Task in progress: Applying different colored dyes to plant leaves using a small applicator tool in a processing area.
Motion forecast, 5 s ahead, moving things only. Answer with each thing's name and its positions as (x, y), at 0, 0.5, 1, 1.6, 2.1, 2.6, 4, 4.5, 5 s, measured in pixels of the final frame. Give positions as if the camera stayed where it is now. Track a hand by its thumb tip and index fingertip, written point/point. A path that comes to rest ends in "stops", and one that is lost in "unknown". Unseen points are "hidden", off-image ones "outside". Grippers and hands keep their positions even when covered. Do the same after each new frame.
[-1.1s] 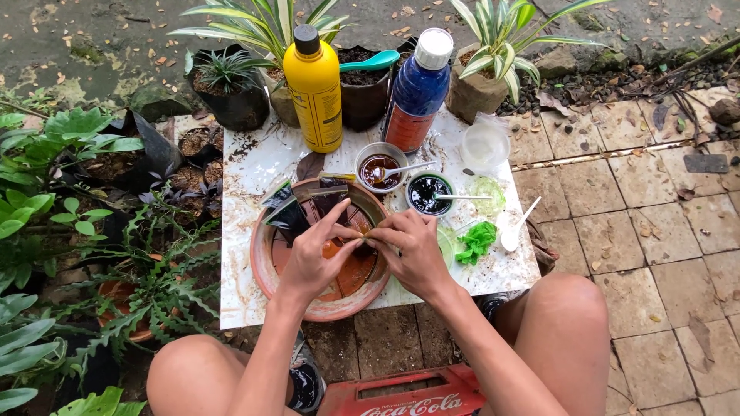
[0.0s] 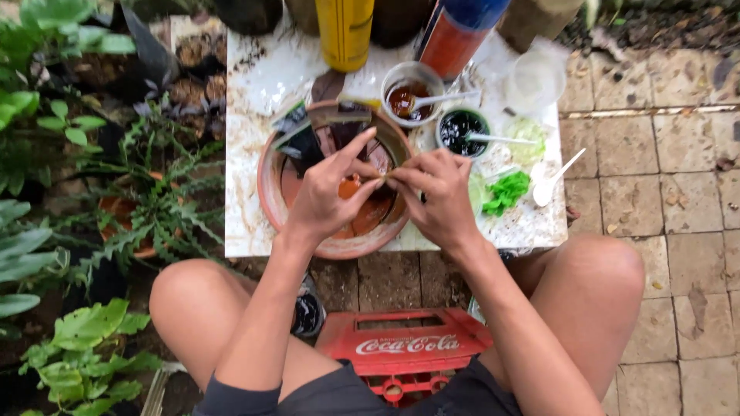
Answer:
small zip bag of dark green dye: (387, 183) (385, 176) (380, 190) (376, 197) stops
left hand: (380, 184)/(375, 134) (381, 181)/(367, 131) (380, 189)/(360, 140) (377, 196)/(354, 141) (375, 194)/(352, 140) (378, 196)/(359, 145) (376, 190)/(355, 141) (375, 189)/(353, 140) (370, 187)/(349, 138)
right hand: (390, 179)/(394, 181) (386, 176)/(388, 173) (384, 184)/(386, 183) (390, 186)/(391, 186) (378, 194)/(383, 186) (383, 189)/(386, 189) (384, 189)/(387, 175) (392, 187)/(391, 183) (392, 186)/(392, 181)

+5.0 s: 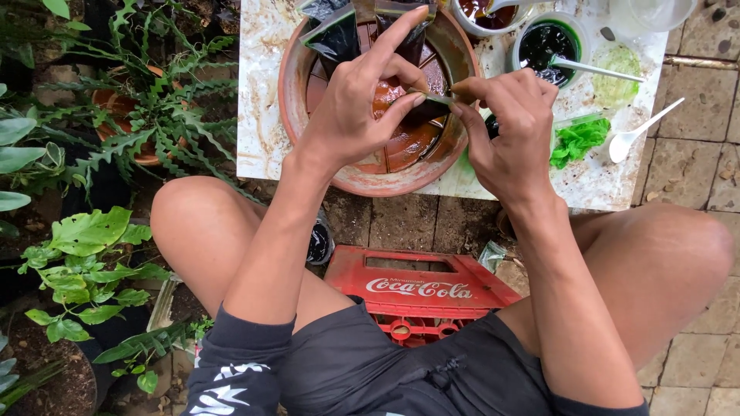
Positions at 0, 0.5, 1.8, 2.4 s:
left hand: (424, 96)/(417, 13) (416, 92)/(400, 5) (409, 93)/(407, 12) (408, 96)/(418, 22)

